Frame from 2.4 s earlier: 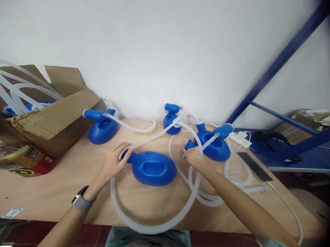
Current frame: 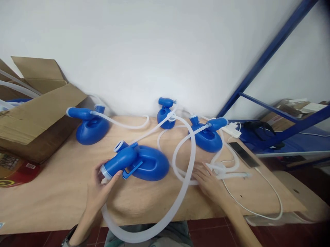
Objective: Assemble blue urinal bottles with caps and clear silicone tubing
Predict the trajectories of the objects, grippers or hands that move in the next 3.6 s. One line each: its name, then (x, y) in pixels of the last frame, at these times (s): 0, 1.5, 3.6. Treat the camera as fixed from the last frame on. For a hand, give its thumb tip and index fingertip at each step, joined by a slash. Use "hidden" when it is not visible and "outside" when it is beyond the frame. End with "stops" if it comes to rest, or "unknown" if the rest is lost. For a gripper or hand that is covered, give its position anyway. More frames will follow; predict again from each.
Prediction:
blue funnel cap with handle: (122, 162) (129, 169) (146, 162)
clear silicone tubing with white cap: (209, 173) (192, 157) (203, 179)
left hand: (120, 170)/(108, 162) (124, 177)/(115, 163) (178, 148)/(181, 145)
right hand: (202, 179)/(190, 174) (178, 158)/(176, 143) (206, 156)/(206, 143)

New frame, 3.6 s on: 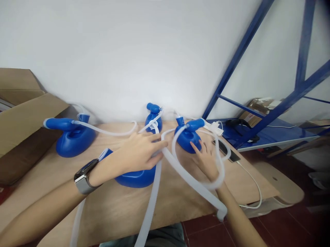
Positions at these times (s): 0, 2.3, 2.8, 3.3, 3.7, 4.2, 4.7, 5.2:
blue funnel cap with handle: (126, 167) (67, 206) (88, 189) (114, 164) (94, 153) (84, 152) (75, 144) (94, 157)
clear silicone tubing with white cap: (188, 177) (159, 169) (157, 169) (136, 154) (130, 153) (122, 153) (137, 126) (138, 123)
left hand: (159, 149)/(163, 146) (73, 188)/(86, 186) (92, 178)/(102, 174) (128, 162)/(135, 155) (105, 147)/(114, 133) (94, 137)/(92, 138) (73, 131)/(72, 131) (103, 147)/(109, 138)

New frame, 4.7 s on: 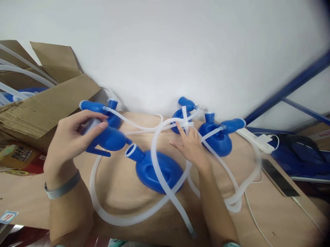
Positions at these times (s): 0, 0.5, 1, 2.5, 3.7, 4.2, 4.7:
blue funnel cap with handle: (107, 138) (126, 159) (124, 164) (132, 188) (120, 142) (127, 138) (143, 146)
clear silicone tubing with white cap: (168, 123) (172, 122) (176, 119) (186, 116) (190, 127) (189, 156) (181, 176)
left hand: (107, 123)/(105, 121) (136, 150)/(142, 138) (133, 154)/(143, 140) (155, 171)/(166, 154) (88, 125)/(99, 126) (96, 134)/(105, 134) (146, 139)/(136, 126)
right hand: (171, 139)/(177, 122) (171, 146)/(168, 124) (162, 148)/(155, 145) (196, 87)/(200, 82) (158, 144)/(153, 138) (170, 132)/(165, 136) (182, 123)/(178, 140)

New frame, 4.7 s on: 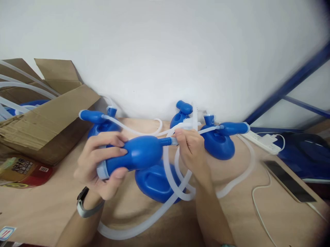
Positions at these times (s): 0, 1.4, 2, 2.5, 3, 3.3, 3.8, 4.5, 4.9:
blue funnel cap with handle: (137, 154) (155, 160) (139, 145) (155, 151) (154, 156) (152, 153) (137, 139) (139, 142) (137, 143)
clear silicone tubing with white cap: (178, 184) (186, 195) (178, 194) (181, 197) (181, 200) (177, 199) (169, 196) (173, 197) (169, 198)
left hand: (139, 147)/(130, 134) (148, 162)/(154, 154) (148, 158)/(138, 131) (156, 160)/(153, 141) (147, 162)/(154, 146) (148, 160)/(152, 143) (138, 145)/(128, 126) (137, 151)/(132, 130) (132, 149)/(132, 133)
right hand: (177, 128)/(175, 146) (182, 137)/(187, 163) (175, 150)/(168, 137) (192, 134)/(180, 149) (187, 139)/(179, 155) (184, 135)/(174, 150) (185, 125)/(167, 127) (170, 139)/(165, 153) (168, 144)/(165, 162)

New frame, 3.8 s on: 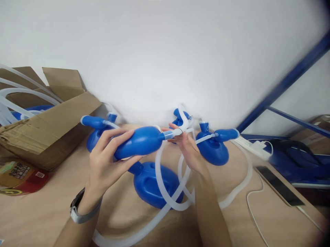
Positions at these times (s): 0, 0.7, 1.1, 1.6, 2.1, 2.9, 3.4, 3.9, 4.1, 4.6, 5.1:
blue urinal bottle: (156, 185) (156, 185) (156, 185) (156, 185) (156, 185) (156, 185) (156, 185) (156, 185) (160, 189) (161, 179) (162, 183)
blue funnel cap with handle: (140, 143) (142, 145) (140, 145) (125, 132) (110, 148) (137, 151) stops
clear silicone tubing with white cap: (169, 196) (173, 194) (170, 195) (161, 184) (175, 192) (190, 197) (177, 197) (168, 197) (165, 197) (165, 195) (166, 203)
left hand: (141, 149)/(134, 130) (140, 154)/(137, 134) (136, 152)/(138, 136) (125, 139)/(122, 123) (109, 154)/(106, 143) (108, 207)/(123, 189) unknown
right hand: (183, 131)/(167, 133) (170, 143)/(165, 155) (169, 146)/(166, 163) (177, 148)/(167, 144) (184, 159)/(184, 151) (125, 209)/(121, 178) (180, 177)/(185, 159) (180, 176)/(183, 160) (170, 187)/(175, 176) (170, 196)/(170, 170) (168, 199)/(169, 167)

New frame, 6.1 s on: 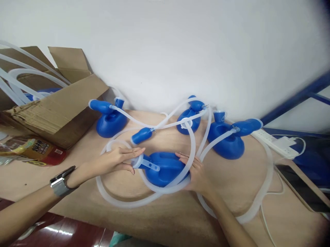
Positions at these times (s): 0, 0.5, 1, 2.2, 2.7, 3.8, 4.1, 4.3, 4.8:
blue urinal bottle: (165, 170) (165, 172) (167, 173) (164, 175) (163, 175) (168, 174) (177, 183) (182, 190) (180, 187)
blue funnel cap with handle: (142, 135) (142, 135) (142, 135) (142, 135) (142, 135) (146, 135) (140, 131) (129, 121) (141, 129)
clear silicone tubing with white cap: (173, 189) (172, 188) (177, 190) (185, 184) (186, 185) (192, 196) (201, 191) (195, 191) (188, 187)
left hand: (133, 170)/(145, 149) (134, 170)/(145, 150) (151, 174)/(152, 158) (149, 157)/(150, 156) (151, 162)/(153, 157) (140, 143)/(142, 133) (138, 142)/(136, 131) (127, 135)/(122, 122) (131, 126)/(126, 131)
right hand: (173, 186)/(175, 159) (173, 186)/(176, 158) (172, 185)/(174, 157) (153, 158)/(153, 161) (153, 159)/(154, 159) (197, 183)/(189, 168) (214, 178)/(196, 169) (203, 177)/(190, 171) (198, 177)/(185, 171)

